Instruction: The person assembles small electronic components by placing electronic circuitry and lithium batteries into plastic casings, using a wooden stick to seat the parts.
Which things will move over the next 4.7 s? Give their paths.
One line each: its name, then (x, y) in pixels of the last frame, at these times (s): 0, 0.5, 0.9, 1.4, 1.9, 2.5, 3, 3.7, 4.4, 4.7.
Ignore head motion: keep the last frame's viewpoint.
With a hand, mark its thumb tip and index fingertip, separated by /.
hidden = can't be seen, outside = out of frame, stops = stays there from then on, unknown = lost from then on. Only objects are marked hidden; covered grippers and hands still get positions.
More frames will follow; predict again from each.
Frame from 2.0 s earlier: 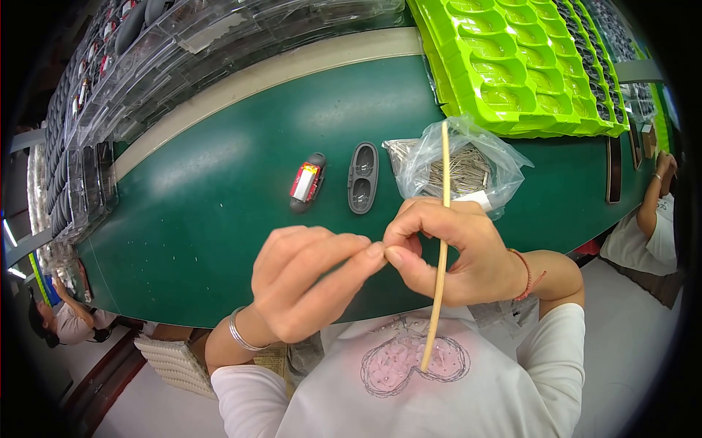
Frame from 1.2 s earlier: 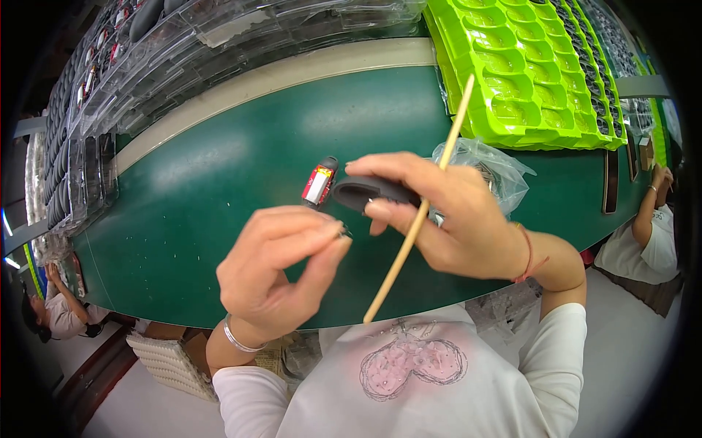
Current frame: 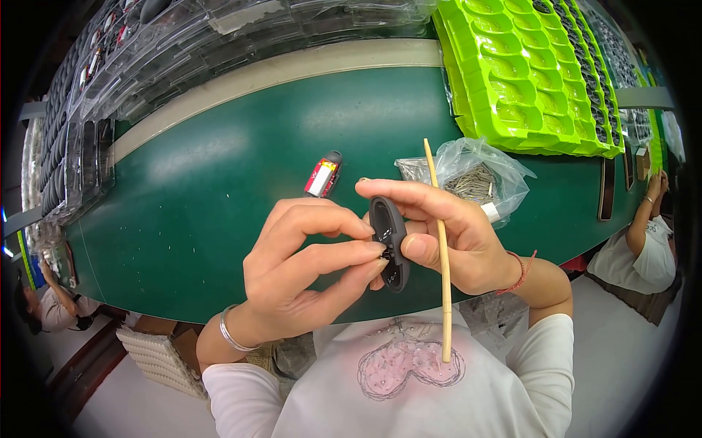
left hand: (370, 260)/(375, 248) (372, 264)/(376, 250) (371, 262)/(376, 250) (372, 260)/(373, 246) (368, 264)/(370, 248) (371, 263)/(366, 248) (361, 257)/(362, 249) (359, 260)/(365, 250) stops
right hand: (412, 243)/(363, 186) (397, 253)/(358, 197) (404, 252)/(363, 190) (404, 257)/(364, 192) (405, 250)/(361, 198) (395, 258)/(362, 190) (395, 257)/(362, 191) (396, 257)/(364, 193) (396, 254)/(363, 191) (396, 251)/(365, 190)

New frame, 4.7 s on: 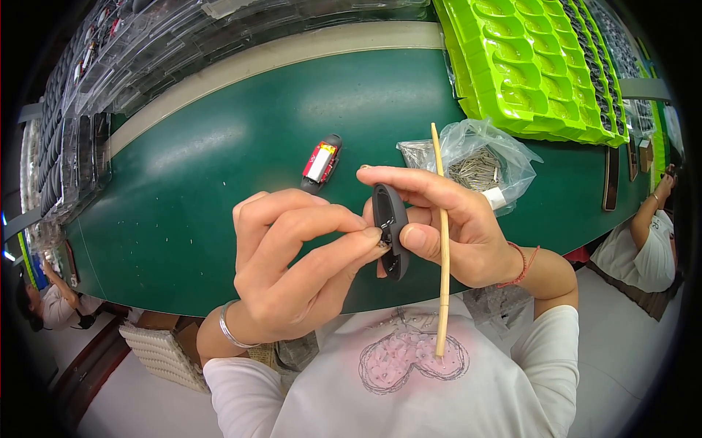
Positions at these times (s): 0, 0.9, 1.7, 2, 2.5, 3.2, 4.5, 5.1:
left hand: (364, 246)/(367, 241) (361, 241)/(364, 235) (363, 241)/(361, 233) (368, 247)/(360, 239) (357, 237)/(363, 232) (363, 241)/(363, 237) (359, 240)/(362, 237) (366, 242)/(361, 222)

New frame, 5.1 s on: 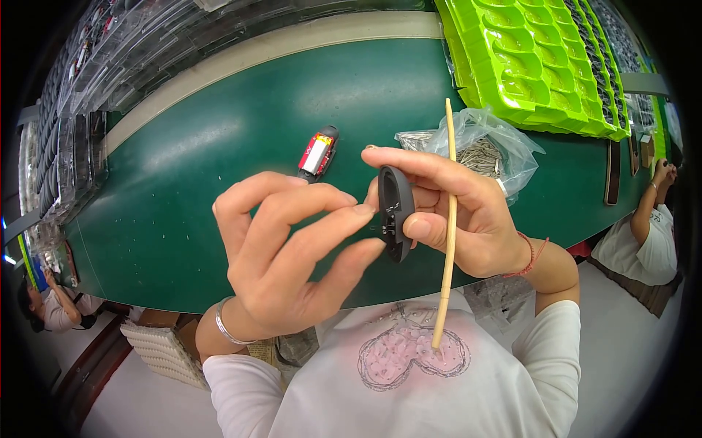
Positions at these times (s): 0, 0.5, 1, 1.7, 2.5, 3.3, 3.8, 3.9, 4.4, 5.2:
wooden stick: (452, 223) (470, 205) (470, 201) (469, 207) (462, 208) (467, 202) (468, 204) (464, 208) (448, 213) (519, 159)
dark grey case lid: (396, 214) (415, 194) (413, 194) (409, 205) (404, 200) (407, 202) (398, 216) (392, 219) (399, 235) (358, 191)
case insert with circuit board and battery: (317, 154) (317, 154) (360, 196) (365, 210) (368, 213) (370, 223) (367, 233) (368, 241) (385, 252) (361, 216)
left hand: (364, 235)/(358, 214) (296, 163)/(283, 140) (346, 215)/(347, 170) (355, 245)/(356, 173) (357, 262)/(358, 176) (354, 280)/(348, 193) (367, 287)/(346, 213) (370, 291)/(347, 215) (392, 276)/(394, 213) (381, 241)/(336, 182)
right hand: (403, 227)/(369, 154) (413, 217)/(395, 140) (422, 217)/(392, 139) (417, 236)/(387, 150) (404, 231)/(393, 155) (401, 241)/(401, 162) (400, 253)/(395, 179) (399, 255)/(390, 188) (394, 261)/(399, 216) (463, 181)/(480, 174)

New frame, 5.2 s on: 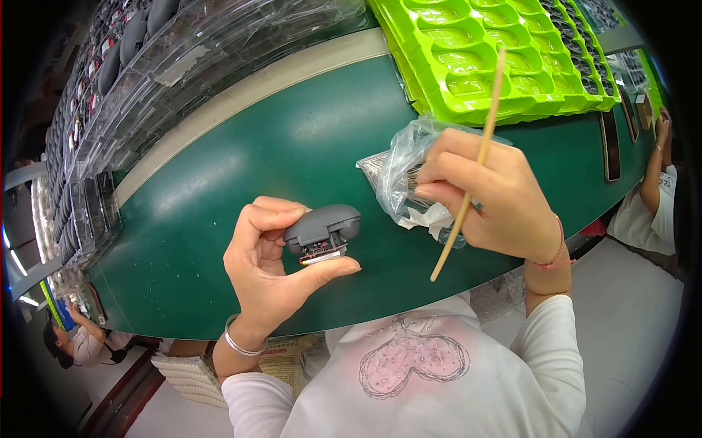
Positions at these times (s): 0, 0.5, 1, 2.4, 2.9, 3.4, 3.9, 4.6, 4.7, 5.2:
wooden stick: (479, 164) (476, 228) (475, 228) (433, 180) (436, 174) (432, 198) (436, 198) (436, 195) (435, 197) (430, 203)
dark grey case lid: (322, 224) (341, 247) (340, 248) (316, 243) (317, 237) (331, 241) (329, 238) (331, 246) stops
case insert with circuit board and battery: (322, 249) (341, 274) (341, 275) (320, 275) (322, 267) (336, 268) (334, 269) (338, 276) stops
metal hinge pin: hidden (360, 264) (361, 260) (362, 239) (364, 230) hidden hidden hidden hidden hidden
left hand: (352, 265)/(300, 220) (373, 295)/(319, 240) (373, 298)/(319, 239) (352, 293)/(285, 241) (357, 288)/(286, 239) (367, 286)/(307, 241) (361, 282)/(299, 236) (365, 281)/(301, 245) (365, 281)/(301, 245) (369, 284)/(307, 250)
right hand: (424, 197)/(439, 188) (378, 268)/(380, 254) (379, 266)/(378, 252) (458, 145)/(423, 175) (460, 141)/(425, 171) (440, 195)/(415, 200) (451, 186)/(421, 197) (450, 183)/(424, 195) (450, 186)/(423, 197) (437, 196)/(419, 200)

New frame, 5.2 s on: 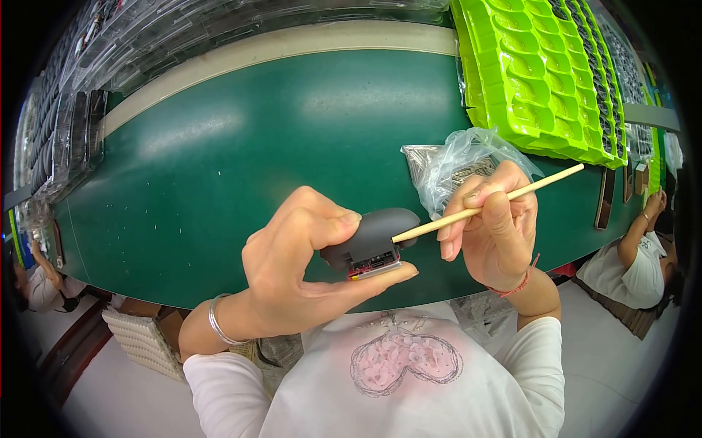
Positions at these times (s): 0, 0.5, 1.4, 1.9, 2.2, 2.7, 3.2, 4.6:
wooden stick: (490, 205) (502, 198) (445, 244) (452, 231) (459, 238) (460, 241) (460, 238) (478, 220)
dark grey case lid: (371, 231) (366, 224) (383, 234) (383, 220) (392, 220) hidden (109, 15) outside
case insert with circuit board and battery: (373, 262) (369, 257) (382, 250) (388, 246) hidden hidden hidden hidden
left hand: (390, 274)/(355, 225) (395, 270)/(351, 214) (391, 260)/(386, 229) (375, 240)/(349, 174) (384, 247)/(381, 201) unknown
right hand: (501, 201)/(477, 200) (522, 185)/(494, 191) (392, 272)/(395, 229) (401, 252)/(410, 217) (407, 256)/(416, 224) (420, 247)/(414, 198) (418, 241)/(412, 206) (425, 253)/(437, 193)

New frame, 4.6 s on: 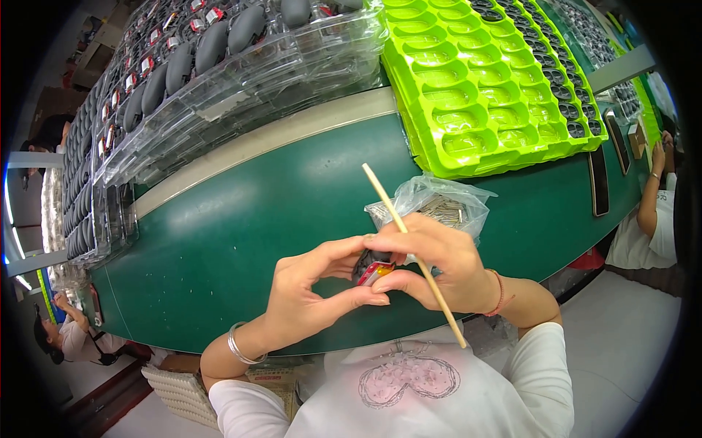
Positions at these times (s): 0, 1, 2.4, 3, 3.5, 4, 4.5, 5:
wooden stick: (417, 254) outside (425, 229) (423, 238) (423, 239) (424, 243) (421, 249) (419, 257)
case insert with circuit board and battery: (373, 269) (355, 244) (338, 259) (343, 258) (348, 263) (351, 266) (354, 277) (358, 294)
dark grey case lid: hidden outside (363, 246) (367, 255) (369, 252) (373, 256) (371, 264) (366, 277)
left hand: (375, 292)/(371, 238) (356, 267)/(355, 233) (324, 271)/(342, 235) (326, 269)/(346, 235) (330, 278)/(349, 240) (342, 286)/(353, 242) (348, 303)/(345, 260) (363, 313)/(343, 250)
right hand: (380, 288)/(372, 242) outside (380, 264)/(362, 216) (381, 272)/(362, 222) (380, 269)/(365, 221) (381, 275)/(365, 227) (378, 287)/(359, 239) (377, 291)/(363, 263)

